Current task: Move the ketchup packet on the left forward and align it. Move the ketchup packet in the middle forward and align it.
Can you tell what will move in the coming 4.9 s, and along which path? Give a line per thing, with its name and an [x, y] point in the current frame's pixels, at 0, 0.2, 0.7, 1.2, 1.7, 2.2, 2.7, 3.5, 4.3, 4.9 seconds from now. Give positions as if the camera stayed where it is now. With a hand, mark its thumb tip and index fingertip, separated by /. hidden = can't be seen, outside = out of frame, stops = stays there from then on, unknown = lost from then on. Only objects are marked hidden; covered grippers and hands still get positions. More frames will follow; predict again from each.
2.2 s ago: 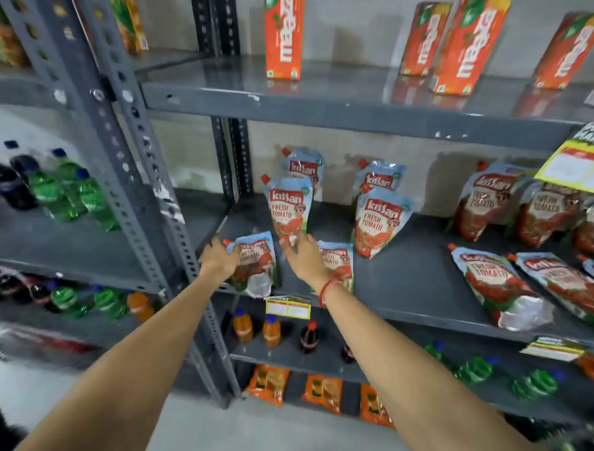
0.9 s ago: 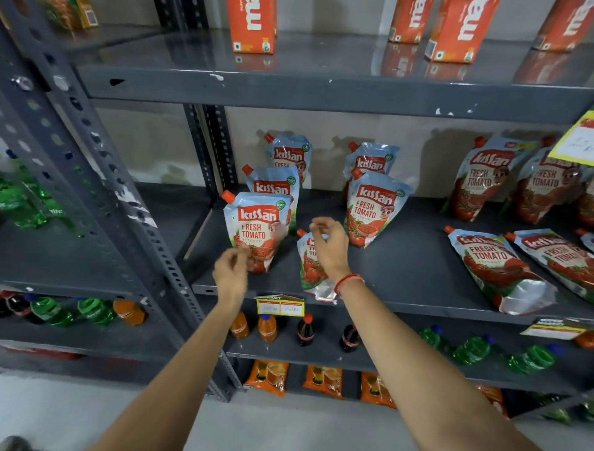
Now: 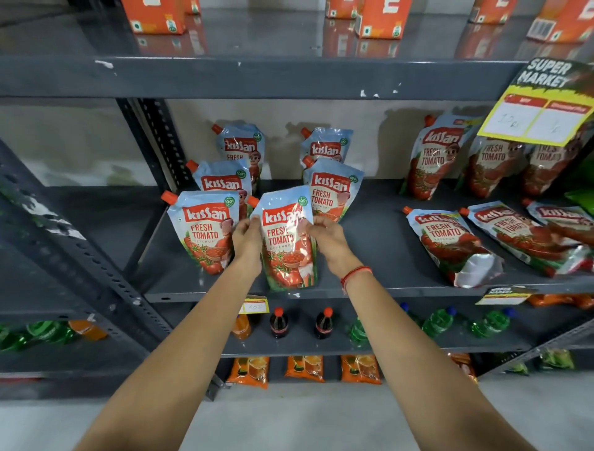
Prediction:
small Kissan ketchup pouch: [286, 239] [289, 224] [298, 228] [277, 241] stops
large Kissan ketchup pouch: [452, 245] [452, 245] [452, 245] [452, 245] [451, 245] [461, 226] [464, 218] [461, 222] stops
large Kissan ketchup pouch: [522, 237] [522, 237] [522, 237] [522, 237] [522, 237] [522, 237] [522, 237] [520, 235] [521, 222] [544, 209]
left hand: [257, 216]/[261, 219] [258, 203]/[262, 202] [272, 237]/[277, 241] [388, 234]/[392, 236] [432, 224]/[430, 234] [436, 203]/[445, 206] [425, 200]/[438, 204] [525, 228]/[502, 223] [500, 203]/[485, 205] [521, 191]/[497, 191]
right hand: [300, 222]/[302, 222] [303, 211]/[310, 209] [312, 239]/[318, 231] [448, 215]/[447, 212] [473, 232]/[466, 235] [480, 210]/[464, 218] [507, 183]/[506, 180] [552, 212]/[545, 218] [548, 189]/[542, 200] [584, 175]/[581, 176]

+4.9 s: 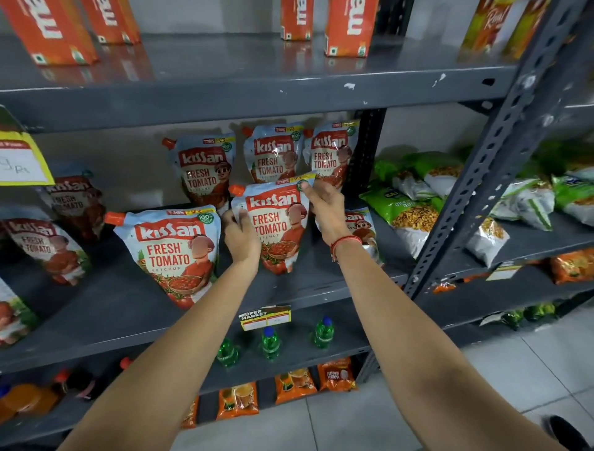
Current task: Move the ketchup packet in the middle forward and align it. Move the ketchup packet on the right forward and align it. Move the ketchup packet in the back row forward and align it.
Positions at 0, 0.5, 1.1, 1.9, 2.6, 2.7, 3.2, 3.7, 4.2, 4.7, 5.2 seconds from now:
large Kissan ketchup pouch: [275, 224] [274, 220] [274, 220] [274, 220] [274, 220] [274, 220] [274, 220] [276, 224] [298, 234] stops
large Kissan ketchup pouch: [362, 232] [348, 239] [351, 240] [370, 214] [376, 220] [377, 219] stops
left hand: [240, 210]/[234, 211] [336, 235]/[329, 236] [343, 218]/[338, 231] [367, 232]/[350, 220] [369, 262]/[354, 250] [370, 262]/[355, 249] [269, 271]/[268, 262] [277, 268]/[261, 249] [297, 279]/[280, 256] [262, 224]/[273, 227] [261, 215]/[262, 229]
right hand: [301, 186]/[303, 186] [373, 222]/[372, 225] [375, 210]/[359, 224] [397, 198]/[386, 203] [383, 229]/[385, 227] [385, 231]/[388, 229] [321, 254]/[331, 246] [278, 253]/[292, 233] [300, 264]/[313, 244] [294, 277]/[312, 246] [293, 276]/[310, 249]

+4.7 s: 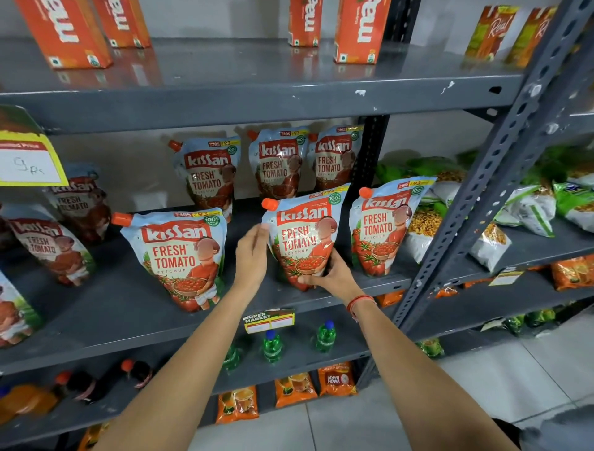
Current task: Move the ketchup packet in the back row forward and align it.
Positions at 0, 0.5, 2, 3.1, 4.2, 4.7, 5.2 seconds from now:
small Kissan ketchup pouch: [14, 312] [14, 312] [14, 312] [16, 287] [33, 285] [41, 284] [41, 284]
large Kissan ketchup pouch: [178, 258] [178, 258] [218, 251] [223, 259] stops
left hand: [267, 227]/[277, 230] [266, 219]/[266, 232] [207, 302]/[198, 281] outside outside outside outside
right hand: [297, 280]/[315, 250] [296, 279]/[313, 252] [216, 297]/[235, 268] outside/[15, 289] outside outside outside

